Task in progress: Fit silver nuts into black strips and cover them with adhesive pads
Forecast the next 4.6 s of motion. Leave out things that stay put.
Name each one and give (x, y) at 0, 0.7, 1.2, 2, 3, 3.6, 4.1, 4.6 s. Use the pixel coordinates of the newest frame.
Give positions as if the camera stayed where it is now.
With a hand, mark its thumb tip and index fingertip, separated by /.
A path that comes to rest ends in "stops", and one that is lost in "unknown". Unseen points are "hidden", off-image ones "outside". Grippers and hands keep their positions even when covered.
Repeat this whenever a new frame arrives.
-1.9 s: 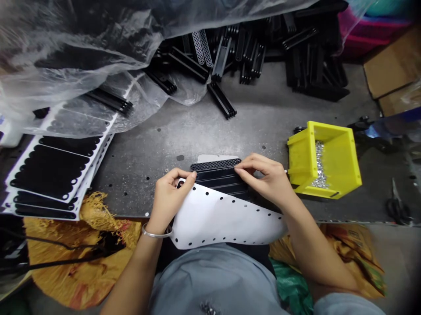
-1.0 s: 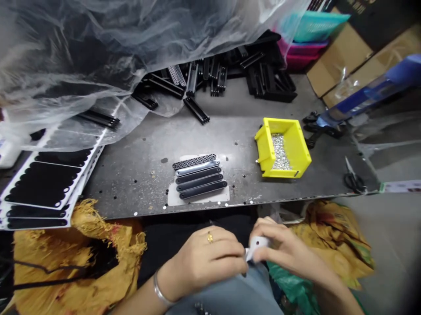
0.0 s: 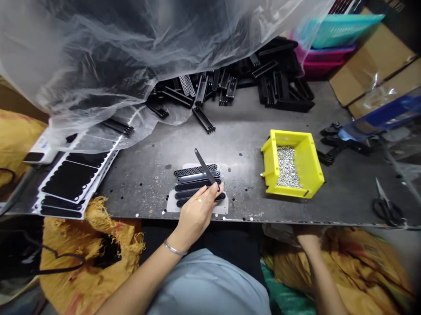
bunch of black strips: (197, 185) (197, 185) (197, 185) (197, 185) (92, 257) hidden hidden hidden
black adhesive pad: (207, 170) (186, 178) (187, 172) (192, 171) hidden hidden hidden hidden
black lattice strip: hidden hidden hidden hidden (148, 111) (148, 111) (150, 108) (190, 168)
left hand: (212, 202)/(216, 187) (168, 191)/(167, 171) (169, 173)/(178, 174) (175, 172)/(177, 175) (96, 265)/(78, 255) (101, 239)/(96, 240) unknown
right hand: (291, 218)/(292, 216) (194, 186)/(182, 180) (186, 176)/(178, 176) (208, 167)/(206, 169) (230, 206)/(224, 190) (188, 170)/(181, 165) (146, 114)/(149, 107) (198, 173)/(195, 168)

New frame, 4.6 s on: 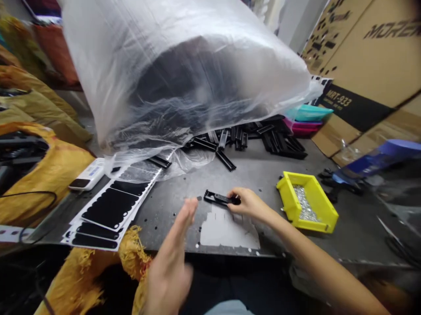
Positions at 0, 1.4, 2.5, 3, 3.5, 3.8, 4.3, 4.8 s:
black lattice strip: (222, 199) (230, 226) (230, 227) (233, 231) (233, 230) (238, 230) (238, 230) (239, 224)
black lattice strip: (159, 162) (159, 162) (227, 217) (231, 223) (230, 222) (234, 223) (234, 223) (238, 217)
black lattice strip: (226, 159) (226, 159) (226, 203) (231, 217) (229, 214) (231, 215) (231, 215) (236, 211)
black lattice strip: hidden hidden hidden hidden (227, 197) (248, 250) (239, 240) (241, 231)
black lattice strip: hidden hidden hidden hidden (243, 187) (243, 187) (245, 188) (238, 202)
left hand: (199, 239)/(190, 209) (165, 184)/(171, 172) (229, 232)/(215, 192) (226, 234)/(226, 213) (229, 238)/(213, 206) (227, 256)/(232, 245) (222, 241)/(226, 234) (233, 241)/(226, 199)
right hand: (229, 203)/(226, 198) (244, 236)/(236, 225) (233, 198)/(227, 199) (207, 151)/(208, 145) (243, 202)/(235, 198) (263, 255)/(253, 250) (243, 198)/(238, 190) (246, 202)/(237, 190)

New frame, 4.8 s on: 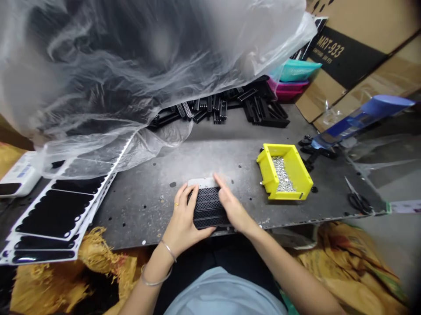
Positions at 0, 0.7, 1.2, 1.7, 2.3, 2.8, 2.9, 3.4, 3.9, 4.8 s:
black lattice strip: (210, 207) (207, 204) (205, 205) (200, 206) (205, 204) stops
pinch of silver nuts: hidden hidden (279, 169) (202, 203) (206, 205) stops
left hand: (211, 224)/(199, 185) (173, 219)/(169, 199) (207, 221)/(194, 184) (210, 224)/(200, 187) (186, 209)/(191, 208) (182, 206)/(189, 196) (182, 208)/(189, 196) (200, 203)/(206, 201) (182, 206)/(186, 203) (180, 210)/(189, 202)
right hand: (220, 186)/(213, 173) (274, 184)/(270, 180) (281, 171)/(278, 169) (203, 208)/(198, 201) (219, 197)/(219, 197) (225, 194)/(219, 188) (224, 195)/(217, 189) (223, 193)/(221, 191) (222, 194)/(220, 194) (214, 198)/(211, 198)

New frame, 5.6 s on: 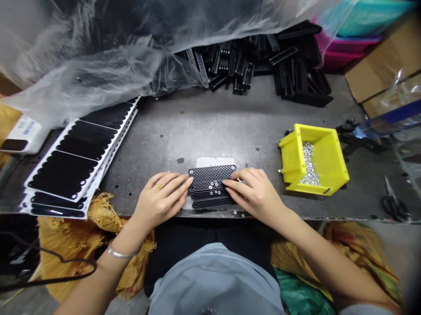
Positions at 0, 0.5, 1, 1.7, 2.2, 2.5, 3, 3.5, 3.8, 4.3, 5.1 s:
sheet of black adhesive pads: (84, 142) (84, 142) (84, 142) (84, 142) (84, 142) (84, 142) (84, 142) (84, 142) (84, 142) (83, 150) (96, 179)
left hand: (184, 190)/(193, 181) (183, 188)/(194, 183) (192, 191)/(201, 185) (189, 191)/(194, 189) (191, 195)/(197, 192) (195, 199)/(204, 192) (192, 201)/(196, 199) (189, 208)/(198, 202) (187, 208)/(199, 201) (106, 163)/(93, 152) (101, 208)/(105, 206)
right hand: (229, 188)/(225, 183) (225, 186)/(225, 187) (237, 209)/(240, 193) (239, 196)/(238, 196) (248, 208)/(240, 202) (244, 209)/(238, 204) (204, 207)/(201, 208) (200, 218)/(195, 208) (200, 223)/(196, 212) (200, 218)/(197, 210) (236, 188)/(224, 184)

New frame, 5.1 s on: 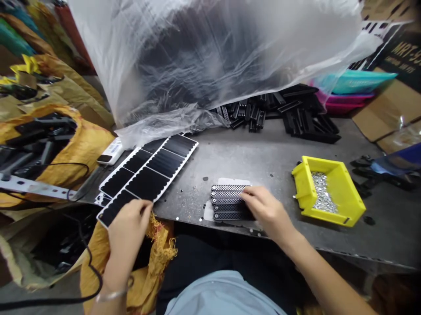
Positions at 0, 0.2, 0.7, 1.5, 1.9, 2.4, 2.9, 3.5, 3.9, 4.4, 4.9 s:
sheet of black adhesive pads: (150, 182) (160, 192) (171, 195) (208, 257) (210, 247) (220, 245) (220, 245) (216, 245) (213, 247) (212, 247) (212, 254)
black adhesive pad: hidden hidden hidden (242, 229) (310, 224) (227, 219) (233, 217) stops
black adhesive pad: hidden hidden hidden hidden hidden hidden hidden hidden hidden (269, 226) (276, 248)
left hand: (150, 203)/(150, 204) (167, 192)/(156, 179) (188, 163)/(178, 162) (238, 229)/(241, 230) (257, 233)/(262, 224) (210, 212)/(213, 216) (215, 212)/(213, 219) (247, 236)/(253, 235) (256, 247)/(262, 245) stops
right hand: (253, 200)/(242, 196) (323, 180)/(319, 179) (319, 200)/(310, 193) (248, 239)/(242, 220) (297, 216)/(291, 208) (225, 219)/(221, 216) (253, 214)/(249, 212) (272, 225)/(266, 212) (267, 237)/(259, 227) (273, 244)/(265, 232) (296, 260)/(296, 262)

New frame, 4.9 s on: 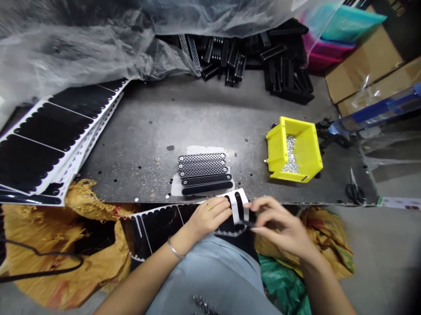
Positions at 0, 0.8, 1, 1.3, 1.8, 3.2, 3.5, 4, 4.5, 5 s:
sheet of black adhesive pads: (184, 224) (198, 221) (198, 221) (198, 221) (198, 221) (198, 221) (198, 221) (198, 221) (198, 221) (190, 223)
black adhesive pad: (247, 223) (194, 184) (195, 183) (204, 182) stops
black adhesive pad: hidden hidden hidden hidden hidden (261, 188) (201, 171) (189, 175) (200, 173) (204, 171)
left hand: (228, 214)/(234, 212) (180, 182)/(182, 186) (182, 181)/(182, 185) (182, 182)/(180, 187) (194, 194)/(196, 192) (234, 176)/(223, 152) (186, 170)/(182, 157) (177, 173)/(179, 179) (179, 172)/(177, 179) (221, 204)/(228, 192)
right hand: (261, 223)/(262, 225) (192, 188)/(186, 186) (191, 188)/(184, 186) (218, 182)/(213, 178) (239, 192)/(235, 183) (261, 189)/(262, 185) (215, 177)/(208, 169) (186, 178)/(181, 179) (220, 171)/(214, 170) (254, 204)/(245, 200)

